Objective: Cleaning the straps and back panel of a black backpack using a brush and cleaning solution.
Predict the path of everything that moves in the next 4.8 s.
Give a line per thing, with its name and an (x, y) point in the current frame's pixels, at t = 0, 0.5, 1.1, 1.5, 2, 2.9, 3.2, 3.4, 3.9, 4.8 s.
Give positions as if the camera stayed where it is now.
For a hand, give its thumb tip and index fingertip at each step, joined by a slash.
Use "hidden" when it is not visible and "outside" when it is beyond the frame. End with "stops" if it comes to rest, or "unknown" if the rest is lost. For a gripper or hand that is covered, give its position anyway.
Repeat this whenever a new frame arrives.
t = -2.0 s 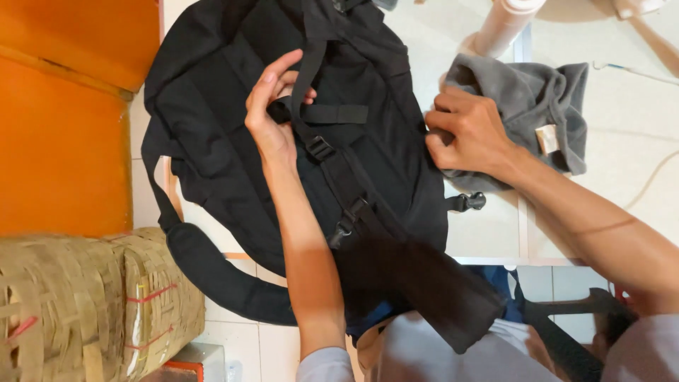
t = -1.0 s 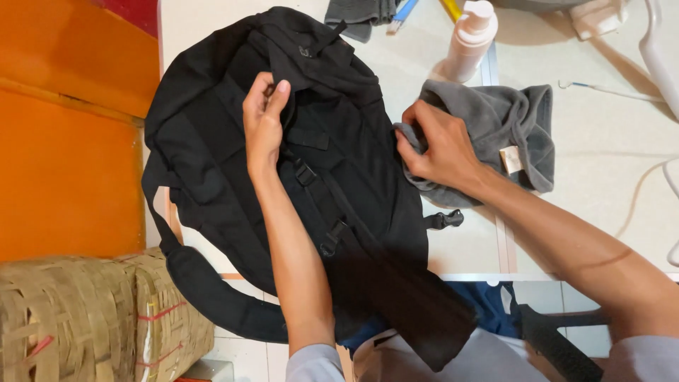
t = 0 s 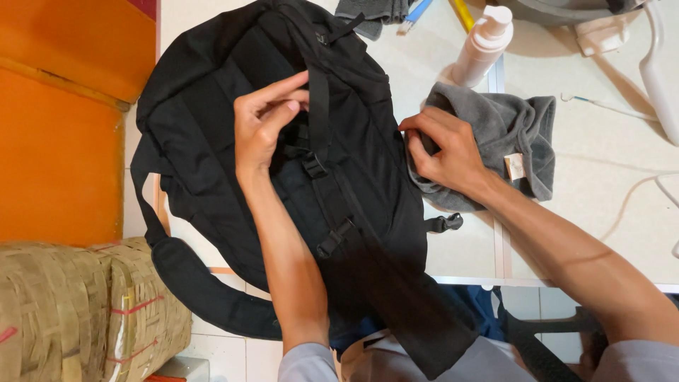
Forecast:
black backpack: (286, 161) (283, 160) (287, 157) (289, 157) (288, 158) (286, 160) (285, 159) (285, 158) (291, 171) (303, 172)
grey cloth: (488, 143) (462, 144) (441, 149) (434, 151) (434, 151) (460, 146) (463, 143) (464, 143) (496, 164) (462, 173)
left hand: (302, 101)/(306, 74) (326, 98)/(314, 64) (366, 96)/(365, 53) (376, 100)/(381, 68) (385, 98)/(392, 70) (306, 69)/(308, 60) (305, 71)/(312, 76) (298, 66)/(301, 86) (228, 108)/(222, 91) (211, 337)/(213, 309)

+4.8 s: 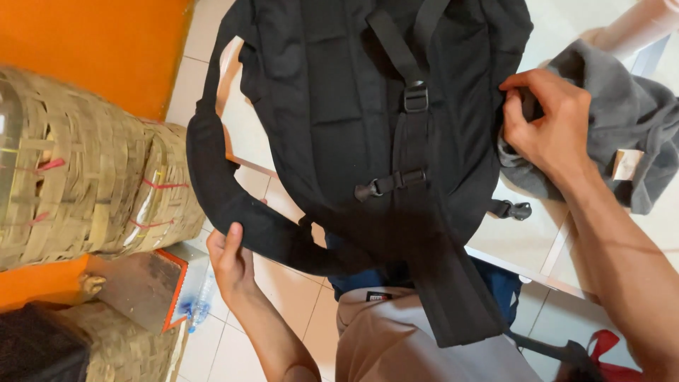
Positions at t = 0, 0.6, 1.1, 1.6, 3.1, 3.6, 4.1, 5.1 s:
black backpack: (371, 101) (366, 102) (377, 122) (359, 142) (381, 104) (377, 97) (375, 103) (354, 47)
grey cloth: (599, 127) (590, 136) (595, 139) (588, 137) stops
left hand: (238, 223)/(245, 200) (378, 265)/(403, 231) (399, 279)/(384, 298) outside/(409, 380) unknown
right hand: (519, 93)/(505, 90) (492, 109)/(487, 104) (499, 108)/(499, 108) unknown

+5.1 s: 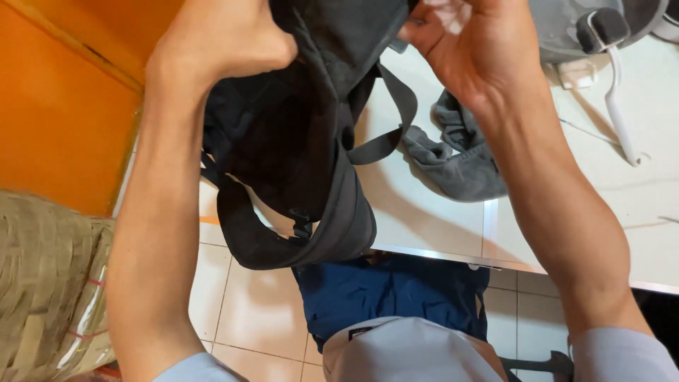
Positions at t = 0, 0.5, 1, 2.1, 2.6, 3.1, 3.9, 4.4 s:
black backpack: (302, 101) (262, 78) (220, 54) (288, 122) (288, 122) (288, 122) (293, 116) (293, 115)
white pump bottle: (481, 61) (481, 61) (481, 61) (481, 61) (489, 74) (494, 91) (366, 198) (352, 192)
right hand: (430, 0)/outside outside (311, 72)/(336, 39) (406, 127)/(361, 103) (472, 64)/(496, 62) (492, 78)/(523, 64) (365, 206)/(348, 181) (364, 207)/(342, 193)

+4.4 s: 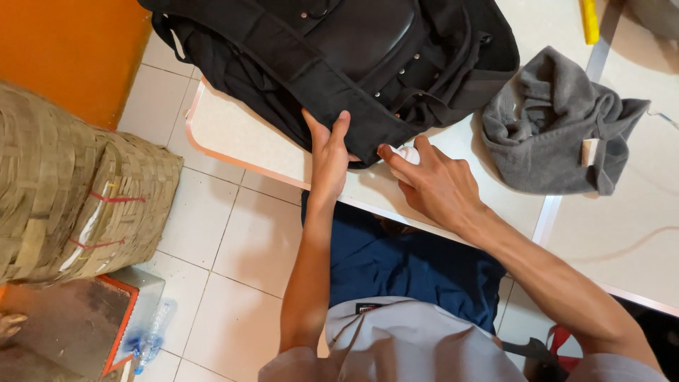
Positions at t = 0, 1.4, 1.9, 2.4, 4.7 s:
black backpack: (345, 51) (351, 47) (342, 46) (332, 14) (341, 50)
white pump bottle: (408, 161) (393, 130) (424, 77) outside (530, 9)
left hand: (342, 105)/(302, 97) (328, 104)/(309, 99) (327, 112)/(321, 86) (316, 104)/(353, 85) (313, 104)/(354, 75)
right hand: (409, 178)/(390, 158) (414, 141)/(359, 124) (424, 94)/(405, 51) outside unknown

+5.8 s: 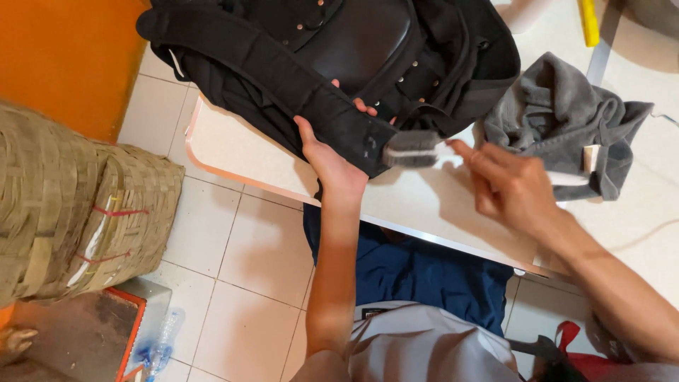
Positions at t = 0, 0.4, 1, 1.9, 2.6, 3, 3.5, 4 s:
black backpack: (339, 62) (333, 51) (339, 39) (341, 37) (339, 45) (336, 30) (343, 35) (332, 44)
white-handled scrub brush: (472, 159) (478, 153) (477, 158) (471, 146) (455, 137) (415, 150) (426, 145) (430, 159)
left hand: (294, 115)/(334, 82) (291, 114)/(331, 75) (284, 90)/(334, 51) (283, 93)/(333, 60) (280, 92)/(340, 63) (272, 95)/(333, 59) (279, 95)/(345, 60) (288, 82)/(342, 62)
right hand: (492, 169)/(455, 140) (489, 164)/(464, 141) (474, 172)/(470, 141) (464, 171)/(465, 141) (454, 154)/(436, 127) (432, 158)/(408, 128) (440, 156)/(414, 122) (456, 169)/(423, 132)

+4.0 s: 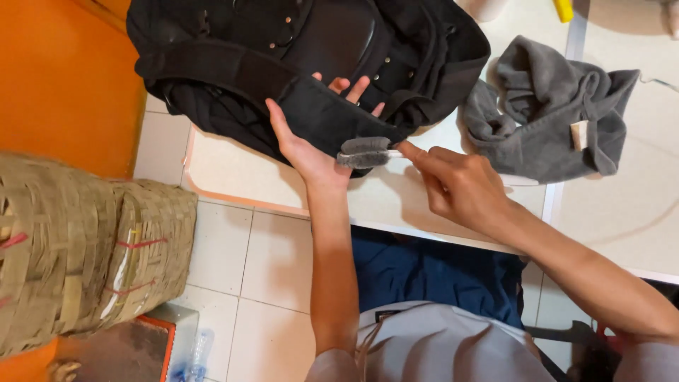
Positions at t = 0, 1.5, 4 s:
black backpack: (308, 62) (320, 78) (312, 66)
white-handled scrub brush: (419, 159) (438, 136) hidden
left hand: (270, 102)/(319, 77) (272, 104)/(325, 83) (275, 120)/(327, 92)
right hand: (446, 167)/(407, 135) (448, 149)/(394, 149) unknown

